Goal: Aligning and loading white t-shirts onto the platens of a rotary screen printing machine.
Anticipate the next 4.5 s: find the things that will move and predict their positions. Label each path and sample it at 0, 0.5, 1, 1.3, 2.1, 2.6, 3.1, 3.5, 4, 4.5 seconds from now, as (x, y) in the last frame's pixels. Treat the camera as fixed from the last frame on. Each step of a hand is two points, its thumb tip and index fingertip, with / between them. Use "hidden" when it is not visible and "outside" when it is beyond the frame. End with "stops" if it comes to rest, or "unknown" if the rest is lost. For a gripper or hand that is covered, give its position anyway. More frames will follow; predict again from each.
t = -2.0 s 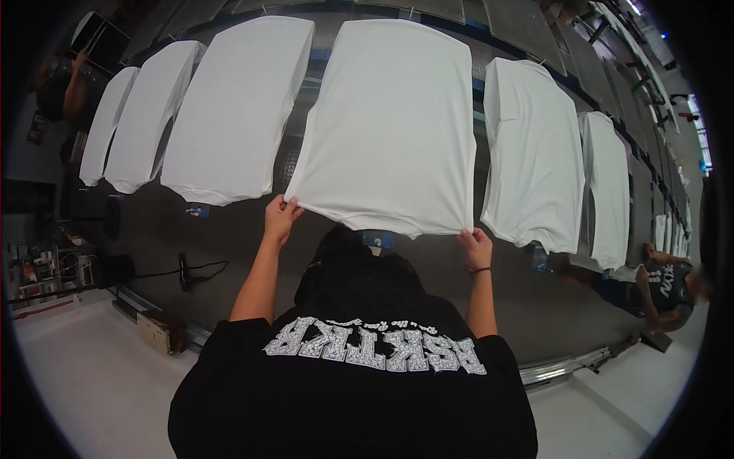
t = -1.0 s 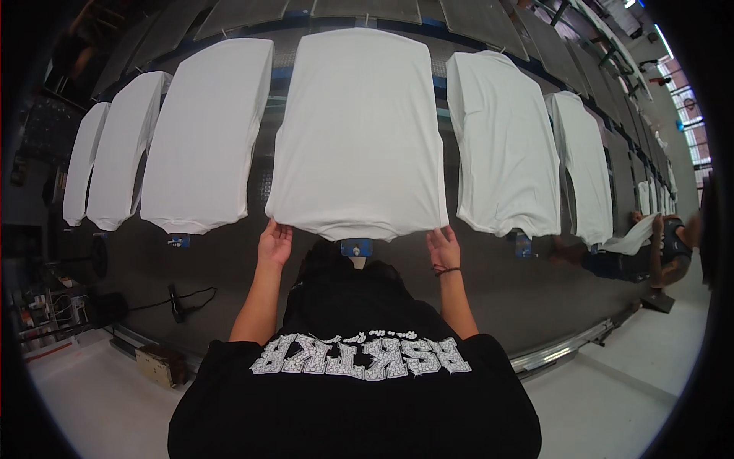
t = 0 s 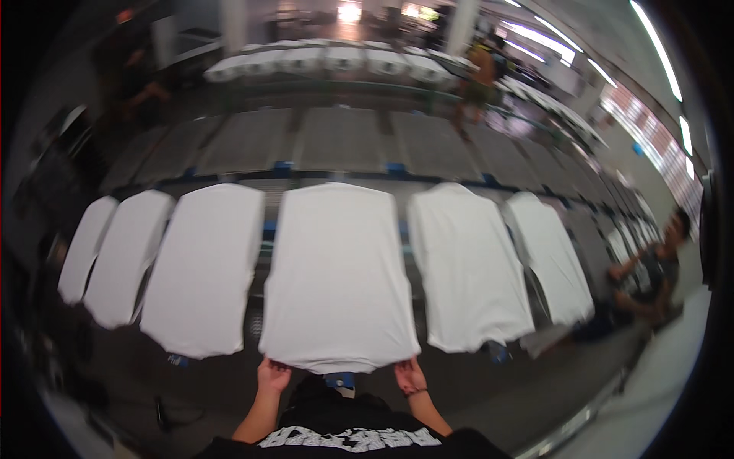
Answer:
left hand: (266, 352)/(275, 350) (274, 349)/(279, 345) (262, 349)/(257, 350) (335, 374)/(337, 357) (339, 375)/(342, 356) (339, 374)/(342, 356) (340, 376)/(342, 356) (338, 369)/(342, 355) (332, 357)/(338, 351) (330, 362)/(341, 349)
right hand: (415, 356)/(407, 349) (419, 356)/(414, 350) (421, 356)/(425, 352) (360, 373)/(358, 364) (359, 368)/(358, 362) (355, 375)/(357, 367) (357, 368)/(358, 364) (354, 361)/(357, 357) (359, 360)/(353, 349) (363, 356)/(353, 348)

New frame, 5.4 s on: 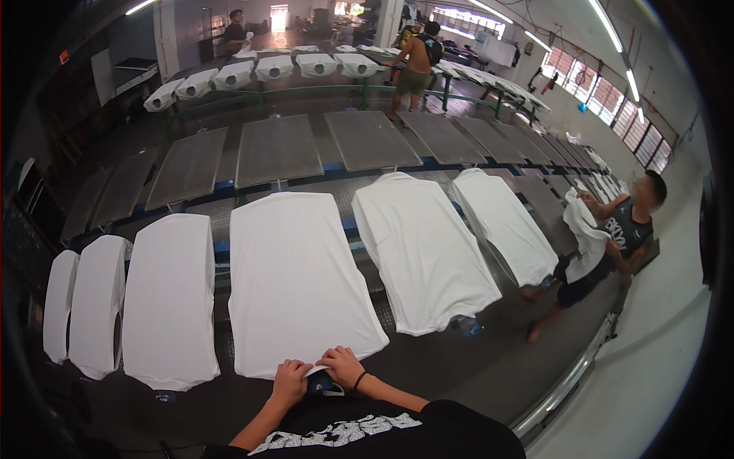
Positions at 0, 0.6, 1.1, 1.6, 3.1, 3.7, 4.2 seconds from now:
left hand: (306, 378)/(311, 368) (299, 365)/(307, 359) (307, 379)/(313, 368) (309, 382)/(318, 365) (331, 358)/(333, 339) (271, 358)/(253, 343) (244, 349)/(241, 346)
right hand: (328, 371)/(319, 363) (327, 355)/(325, 353) (332, 373)/(322, 367) (333, 375)/(327, 366) (363, 341)/(368, 325) (357, 344)/(374, 320) (382, 329)/(388, 323)

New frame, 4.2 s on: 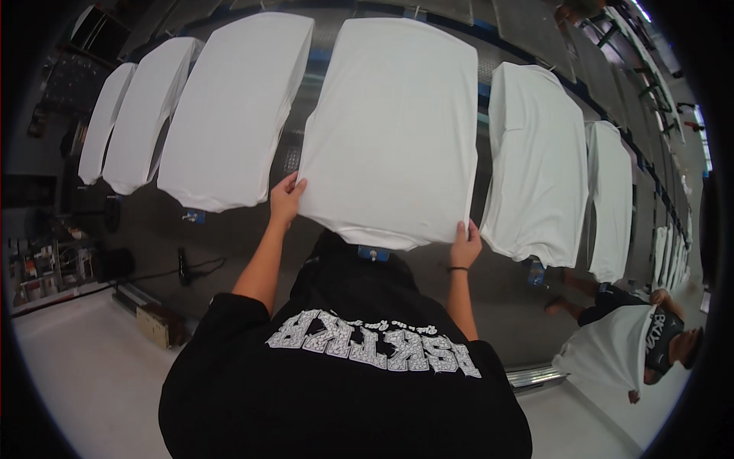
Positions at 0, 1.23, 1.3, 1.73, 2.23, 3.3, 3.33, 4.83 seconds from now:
left hand: (304, 180)/(301, 174) (298, 173)/(296, 180) (295, 174)/(295, 182) (294, 171)/(297, 177) (309, 148)/(304, 159) (301, 128)/(307, 137) (302, 128)/(308, 136) (308, 119)/(311, 127)
right hand: (461, 222)/(469, 217) (462, 209)/(457, 220) (462, 208)/(456, 218) (467, 206)/(454, 208) (466, 188)/(463, 197) (462, 172)/(453, 175) (462, 173)/(454, 176) (469, 163)/(459, 170)

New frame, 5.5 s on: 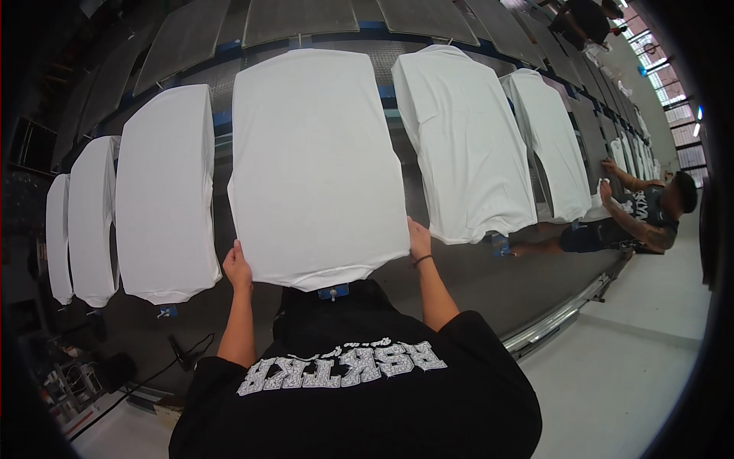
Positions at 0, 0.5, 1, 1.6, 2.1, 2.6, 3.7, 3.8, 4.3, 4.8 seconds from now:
left hand: (237, 241)/(247, 254) (227, 253)/(237, 252) (232, 262)/(242, 259) (228, 266)/(242, 257) (239, 260)/(247, 246) (241, 257)/(253, 243) (239, 258)/(248, 247) (232, 259)/(241, 253) (245, 242)/(244, 242) (241, 231)/(247, 232)
right hand: (410, 217)/(401, 226) (410, 224)/(400, 235) (416, 233)/(402, 238) (406, 230)/(390, 224) (408, 232)/(392, 226) (425, 226)/(408, 215) (421, 227)/(405, 221) (426, 227)/(413, 224) (417, 220)/(406, 222) (415, 203)/(410, 209)

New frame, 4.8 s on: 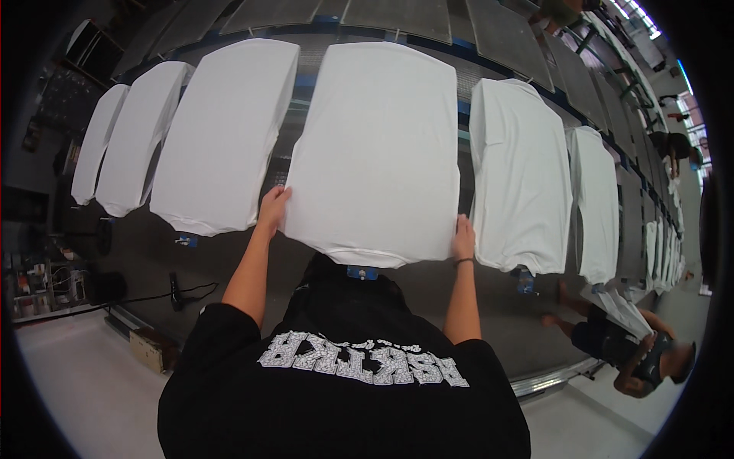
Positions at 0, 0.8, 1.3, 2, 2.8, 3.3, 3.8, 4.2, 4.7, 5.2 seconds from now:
left hand: (287, 189)/(292, 192) (289, 166)/(292, 176) (301, 143)/(307, 147) (311, 103)/(315, 109) (324, 59)/(326, 67) (355, 50)/(350, 42) (430, 93)/(432, 73) (392, 146)/(403, 125) (375, 244)/(381, 211) (326, 225)/(316, 198)
right hand: (458, 215)/(451, 220) (453, 199)/(442, 203) (455, 179)/(444, 180) (462, 148)/(452, 154) (451, 84)/(459, 90) (439, 94)/(457, 85) (434, 213)/(462, 203) (442, 212)/(461, 203) (422, 213)/(450, 196) (389, 245)/(410, 221)

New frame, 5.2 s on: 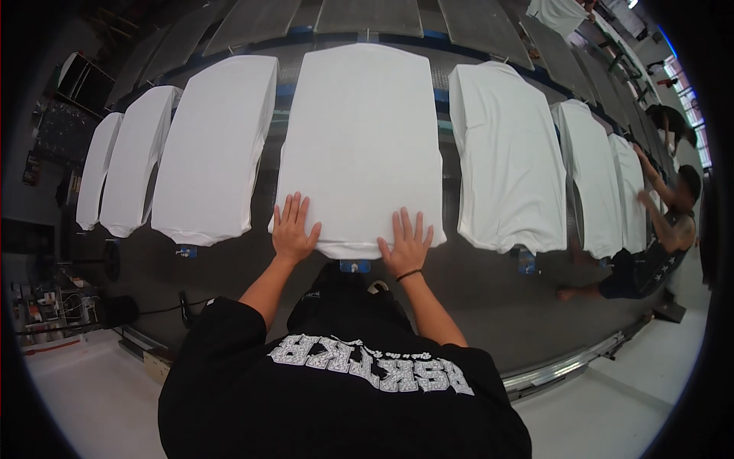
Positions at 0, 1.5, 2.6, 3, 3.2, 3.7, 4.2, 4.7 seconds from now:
left hand: (318, 224)/(305, 199) (349, 150)/(347, 126) (274, 202)/(271, 195) (266, 207)/(275, 207) (257, 207)/(265, 204) (250, 218)/(259, 215) (450, 217)/(435, 200) (459, 210)/(459, 202)
right hand: (381, 239)/(399, 213) (419, 182)/(445, 169) (453, 201)/(444, 195) (465, 219)/(447, 211) (467, 218)/(448, 208) (409, 262)/(432, 233) (553, 227)/(560, 220) (559, 229)/(556, 225)

